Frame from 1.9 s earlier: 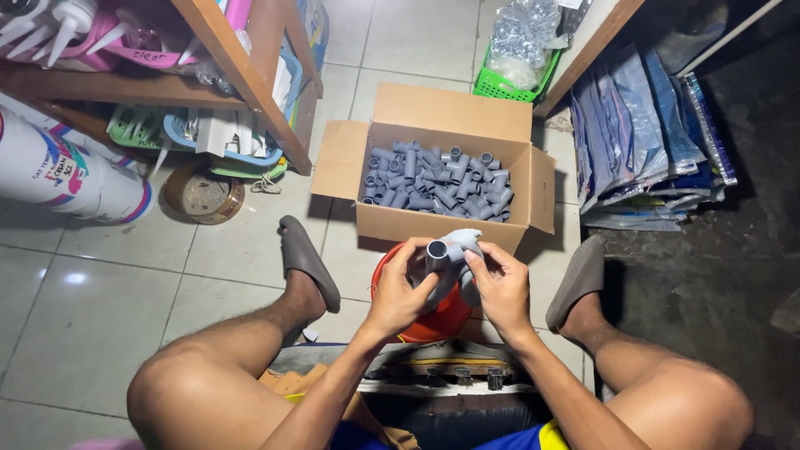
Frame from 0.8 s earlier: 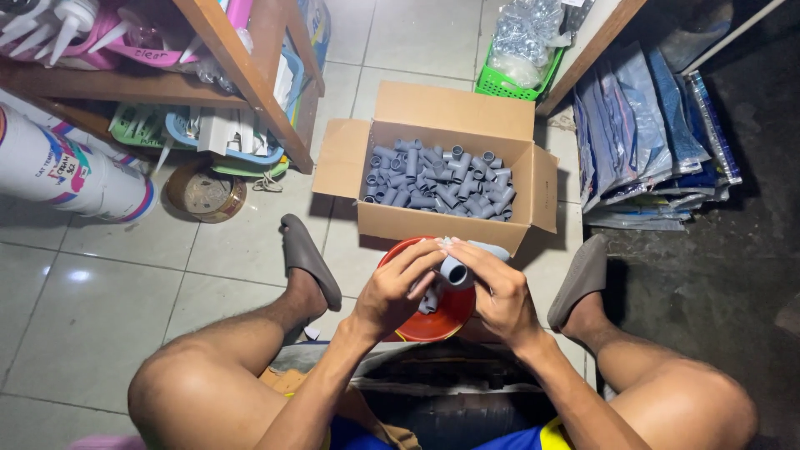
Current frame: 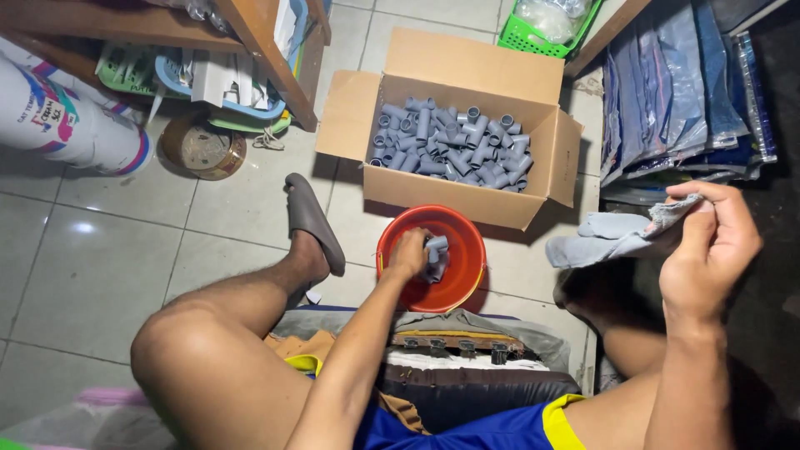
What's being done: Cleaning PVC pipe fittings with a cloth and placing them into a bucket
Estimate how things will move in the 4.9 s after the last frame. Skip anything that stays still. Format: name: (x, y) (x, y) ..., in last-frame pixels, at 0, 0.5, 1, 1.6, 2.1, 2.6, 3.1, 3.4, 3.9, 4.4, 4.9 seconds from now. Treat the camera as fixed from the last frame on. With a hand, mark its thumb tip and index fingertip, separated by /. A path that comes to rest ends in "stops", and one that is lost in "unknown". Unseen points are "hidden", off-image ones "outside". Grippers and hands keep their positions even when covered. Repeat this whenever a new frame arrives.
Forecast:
light gray cloth: (615, 238) (565, 242) (575, 220) (563, 207) (506, 177) (475, 207) (477, 195) (484, 200) (456, 247) (456, 253) (470, 225)
gray PVC tee fitting: hidden hidden (405, 147) (446, 129) (488, 169) (459, 188) (469, 221) (473, 222) (455, 205) (462, 207) (454, 243)
left hand: (422, 251)/(430, 239) (444, 240)/(448, 224) (414, 169)/(411, 160) (435, 135)/(431, 119) (487, 192)/(474, 177) (461, 225)/(445, 168) (472, 256)/(465, 206) (476, 254)/(469, 209) (460, 235)/(452, 189) (469, 240)/(460, 191) (476, 262)/(469, 226)
right hand: (696, 216)/(672, 193) (669, 216)/(642, 196) (632, 202)/(608, 192) (637, 184)/(636, 172) (512, 209)/(496, 177) (458, 266)/(476, 211) (469, 272)/(479, 213) (473, 269)/(481, 210) (456, 294)/(470, 225) (464, 263)/(474, 219) (476, 233)/(470, 205)

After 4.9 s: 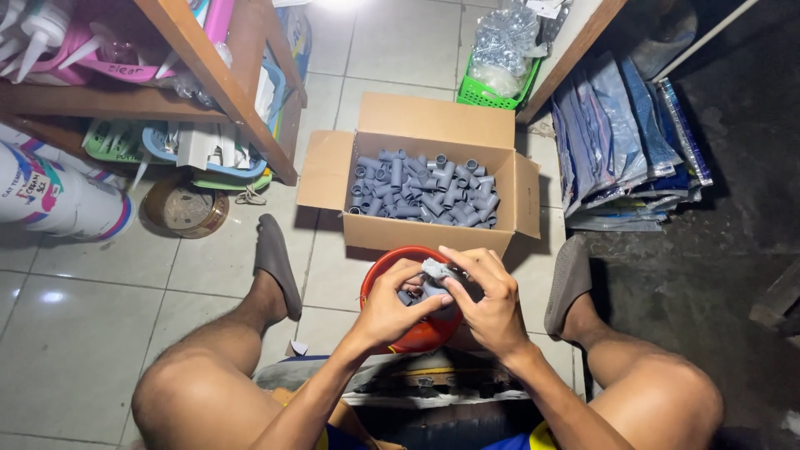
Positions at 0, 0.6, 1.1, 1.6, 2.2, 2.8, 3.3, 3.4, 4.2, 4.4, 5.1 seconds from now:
light gray cloth: (438, 271) (430, 293) (441, 300) (449, 280) (441, 305) (462, 284) (447, 247) (444, 247) (455, 255) (445, 284) (447, 309)
gray PVC tee fitting: (428, 288) (425, 263) (424, 261) (436, 270) (435, 265) (443, 277) (448, 277) (446, 278) (438, 266) (427, 260) (431, 265)
left hand: (448, 304)/(440, 271) (430, 275)/(423, 253) (438, 285)/(426, 245) (446, 291)/(435, 258) (446, 291)/(433, 254) (444, 307)/(427, 250) (449, 309)/(431, 251) (449, 310)/(431, 253) (445, 299)/(430, 237) (435, 291)/(420, 236) (441, 294)/(420, 241)
right hand: (443, 278)/(435, 254) (438, 280)/(432, 263) (443, 285)/(431, 275) (458, 265)/(448, 255) (448, 268)/(445, 256) (462, 265)/(445, 247) (464, 258)/(447, 244) (462, 263)/(445, 247) (452, 279)/(452, 255) (444, 287)/(443, 270) (448, 274)/(443, 255)

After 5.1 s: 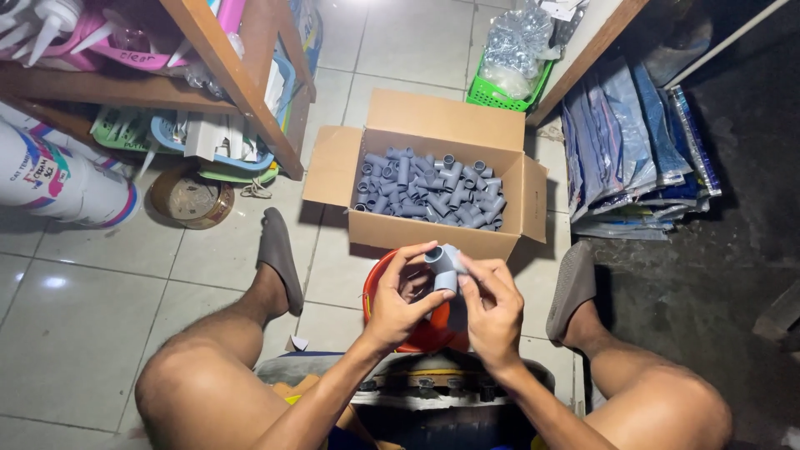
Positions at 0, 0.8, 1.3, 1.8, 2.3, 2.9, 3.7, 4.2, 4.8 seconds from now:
light gray cloth: (458, 312) (461, 295) (454, 288) (461, 291) (470, 271) (457, 273) (471, 297) (456, 283) (474, 288)
left hand: (452, 297)/(434, 242) (455, 297)/(418, 263) (449, 291)/(429, 236) (456, 302)/(441, 248) (461, 314)/(450, 256) (446, 300)/(435, 238) (463, 305)/(454, 255) (432, 317)/(435, 255) (463, 317)/(446, 246)
right hand: (460, 277)/(457, 258) (464, 271)/(459, 257) (452, 289)/(448, 274) (458, 286)/(456, 269) (465, 273)/(463, 251) (454, 284)/(453, 264) (453, 292)/(484, 289) (464, 280)/(465, 271) (444, 305)/(466, 264)

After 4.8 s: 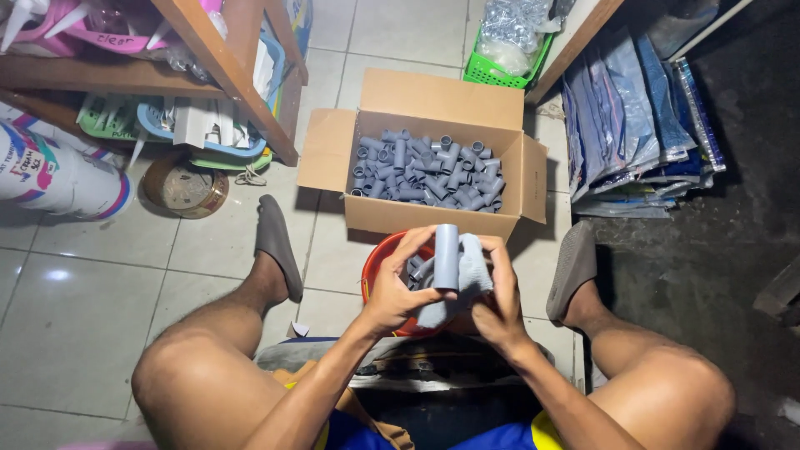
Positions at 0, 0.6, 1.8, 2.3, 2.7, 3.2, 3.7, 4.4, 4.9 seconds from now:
light gray cloth: (470, 270) (483, 259) (465, 255) (453, 285) (467, 265) (464, 270) (467, 264) (463, 261) (461, 250)
gray PVC tee fitting: (446, 257) (458, 268) (446, 268) (457, 264) (445, 268) (445, 273) (446, 270) (440, 260) (424, 241)
left hand: (460, 300)/(442, 229) (460, 314)/(457, 239) (444, 296)/(439, 243) (431, 269)/(450, 249) (445, 281)/(445, 275) (437, 272)/(436, 286) (426, 252)/(434, 283) (447, 287)/(439, 244) (417, 260)/(422, 231)
right hand: (440, 289)/(462, 246) (474, 263)/(469, 264) (472, 257)/(467, 257) (467, 251)/(470, 257) (447, 261)/(457, 265) (447, 266)/(455, 261) (444, 262)/(455, 256) (468, 260)/(458, 264) (475, 261)/(473, 225)

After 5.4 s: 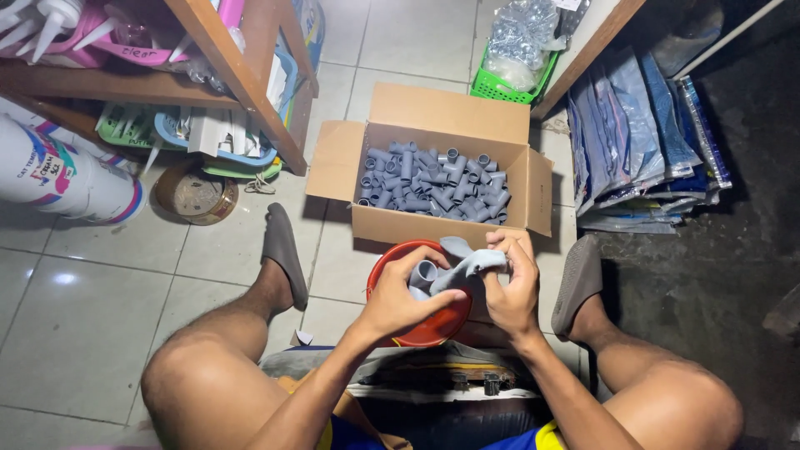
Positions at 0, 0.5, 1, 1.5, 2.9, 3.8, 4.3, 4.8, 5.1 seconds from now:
light gray cloth: (465, 265) (472, 286) (487, 270) (487, 273) (460, 295) (440, 287) (445, 288) (447, 286) (435, 311)
gray PVC tee fitting: (422, 278) (415, 279) (427, 292) (434, 290) (416, 248) (424, 253) (420, 251) (428, 273) (431, 256)
left hand: (459, 298)/(447, 270) (426, 293)/(431, 281) (434, 311)/(434, 297) (463, 311)/(456, 288) (427, 264)/(419, 240) (438, 271)/(429, 245) (435, 268)/(427, 236) (432, 282)/(438, 260) (415, 267)/(418, 217)
right hand: (484, 260)/(490, 271) (493, 252)/(495, 245) (532, 240)/(520, 249) (525, 248)/(517, 256) (460, 268)/(457, 256) (447, 269)/(453, 245) (449, 270)/(446, 249) (447, 278)/(441, 269) (460, 271)/(457, 261)

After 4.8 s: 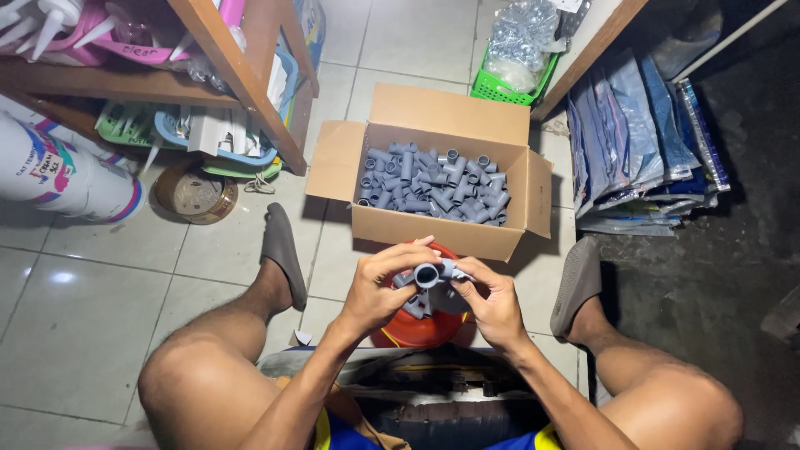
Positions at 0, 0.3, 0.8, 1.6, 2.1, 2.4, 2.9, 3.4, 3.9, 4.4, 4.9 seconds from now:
light gray cloth: (448, 288) (435, 313) (451, 298) (457, 290) (444, 302) (454, 299) (455, 299) (484, 282) (454, 289) (477, 289) (459, 303)
gray PVC tee fitting: (429, 274) (431, 258) (428, 263) (437, 265) (442, 265) (434, 263) (444, 257) (411, 224) (430, 237) (438, 247) (442, 253)
left hand: (433, 283)/(439, 261) (416, 269)/(419, 218) (416, 268)/(433, 229) (432, 279)/(441, 252) (434, 279)/(445, 251) (418, 242)/(428, 259) (419, 240)/(435, 253) (426, 238)/(418, 224) (448, 253)/(440, 235) (454, 266)/(442, 241) (457, 273)/(445, 246)
right hand: (448, 279)/(442, 270) (460, 272)/(457, 262) (453, 279)/(448, 270) (461, 277)/(456, 266) (467, 277)/(459, 268) (466, 275)/(459, 266) (477, 271)/(471, 260) (515, 253)/(507, 226) (469, 267)/(467, 259) (472, 270)/(473, 258) (472, 265)/(474, 263)

